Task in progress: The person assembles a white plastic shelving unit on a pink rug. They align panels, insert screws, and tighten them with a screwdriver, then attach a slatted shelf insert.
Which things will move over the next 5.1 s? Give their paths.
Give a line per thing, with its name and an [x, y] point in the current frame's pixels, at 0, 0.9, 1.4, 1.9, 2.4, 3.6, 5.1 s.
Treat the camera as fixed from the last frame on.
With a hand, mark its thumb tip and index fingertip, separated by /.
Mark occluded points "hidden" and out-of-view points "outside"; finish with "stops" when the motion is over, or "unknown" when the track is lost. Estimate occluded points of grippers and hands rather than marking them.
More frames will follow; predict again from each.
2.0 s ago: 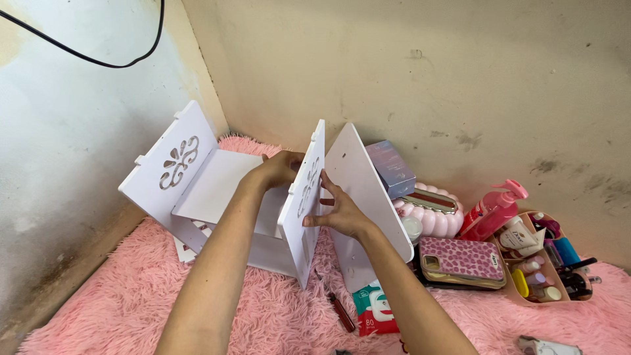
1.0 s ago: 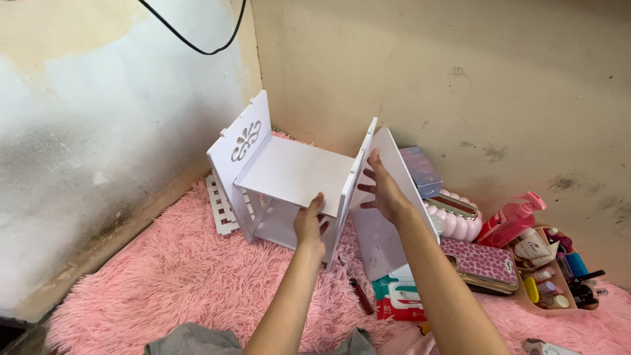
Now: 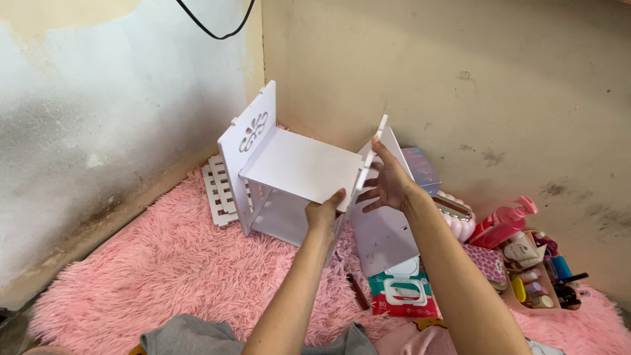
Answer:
white plastic shelving unit: [301, 181] [309, 189] [318, 192] [317, 190] [316, 190] [309, 189] [306, 189]
left hand: [343, 190]/[337, 188] [336, 188]/[337, 188] [350, 188]/[353, 189] [326, 186]/[319, 184] [327, 188]/[320, 185] [344, 144]/[336, 139] [331, 147]/[329, 146]
right hand: [376, 140]/[367, 163] [379, 134]/[368, 145] [378, 127]/[368, 141] [378, 128]/[367, 139] [378, 129]/[368, 139] [362, 122]/[358, 136] [365, 129]/[365, 139]

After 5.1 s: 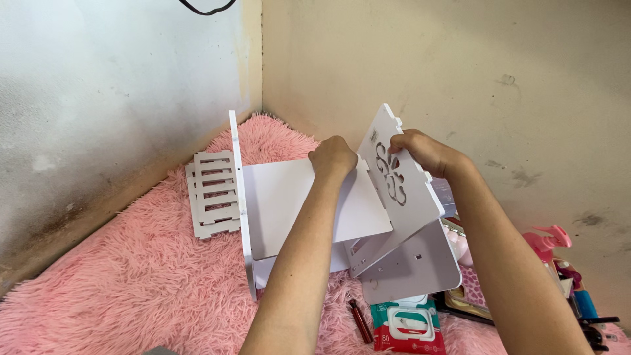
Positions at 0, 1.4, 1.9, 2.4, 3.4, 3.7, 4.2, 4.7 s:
left hand: [346, 159]/[343, 157] [347, 156]/[342, 155] [345, 179]/[338, 158] [259, 219]/[240, 202] [261, 264]/[239, 223] [259, 261]/[241, 216] [256, 262]/[237, 214] [255, 262]/[235, 215]
right hand: [393, 145]/[390, 155] [388, 147]/[383, 152] [408, 134]/[387, 144] [410, 212]/[391, 215] [382, 231]/[391, 216] [383, 229]/[389, 213] stops

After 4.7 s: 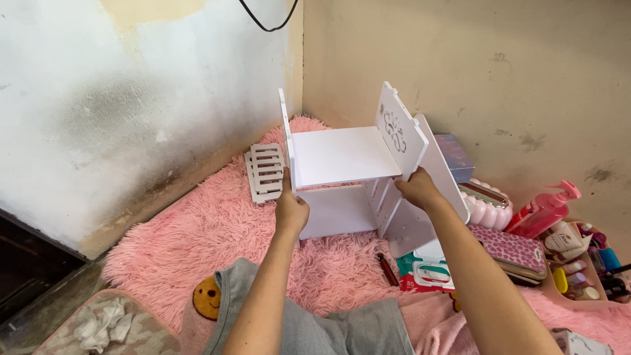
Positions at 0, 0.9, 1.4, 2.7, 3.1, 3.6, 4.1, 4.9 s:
white plastic shelving unit: [343, 175] [345, 174] [348, 159] [345, 161] [340, 157] [350, 151] [341, 145] [336, 149]
left hand: [296, 203]/[282, 168] [298, 202]/[283, 167] [326, 204]/[296, 173] [279, 135]/[277, 132] [278, 148]/[278, 148] [306, 162]/[302, 162] [295, 153]/[289, 153] [293, 155]/[285, 154]
right hand: [396, 183]/[403, 172] [400, 187]/[402, 187] [411, 163]/[413, 155] [376, 167]/[384, 159] [378, 159]/[380, 151] [384, 135]/[377, 131] [375, 138]/[371, 136] [391, 201]/[387, 200]

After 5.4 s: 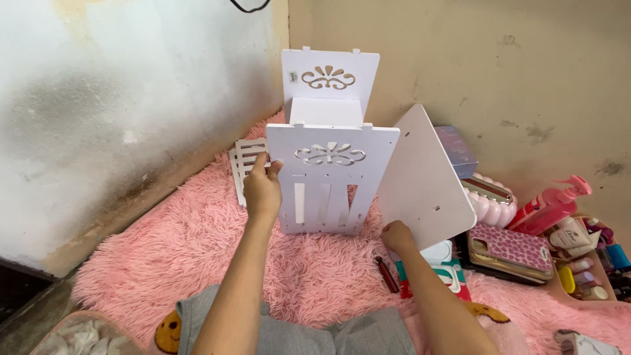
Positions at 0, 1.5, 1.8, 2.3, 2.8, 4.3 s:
right hand: [385, 234]/[384, 230] [373, 238]/[379, 235] [364, 225]/[369, 223] [331, 187]/[340, 190] [329, 180]/[336, 184] [352, 201]/[358, 206]

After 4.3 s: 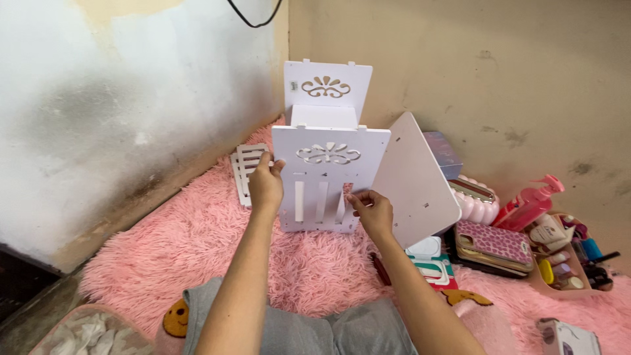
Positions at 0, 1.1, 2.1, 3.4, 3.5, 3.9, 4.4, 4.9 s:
red-handled screwdriver: [376, 260] [378, 258] [343, 218] [331, 216] stops
left hand: [281, 160]/[275, 159] [290, 162]/[285, 162] [288, 161]/[285, 169] stops
right hand: [349, 198]/[354, 203] [380, 266]/[389, 262] [343, 232]/[345, 226] [332, 229]/[334, 226] stops

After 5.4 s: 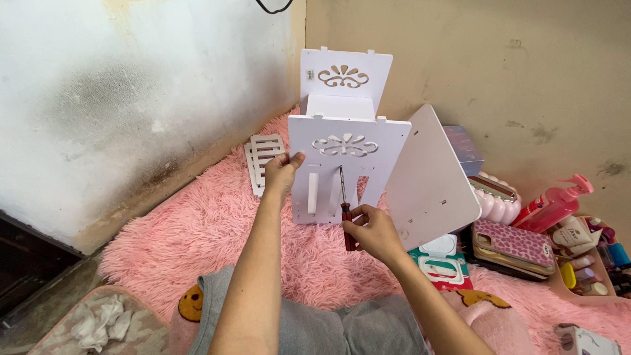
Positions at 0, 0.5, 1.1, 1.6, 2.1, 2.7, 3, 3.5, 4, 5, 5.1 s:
right hand: [345, 223]/[348, 219] [348, 221]/[350, 216] [351, 222]/[357, 219] [347, 221]/[358, 216] [344, 220]/[355, 213] [359, 210]/[348, 216] [357, 203]/[354, 211] [360, 203]/[350, 212] [361, 201]/[349, 213] [356, 201]/[351, 211] [345, 204]/[353, 212]

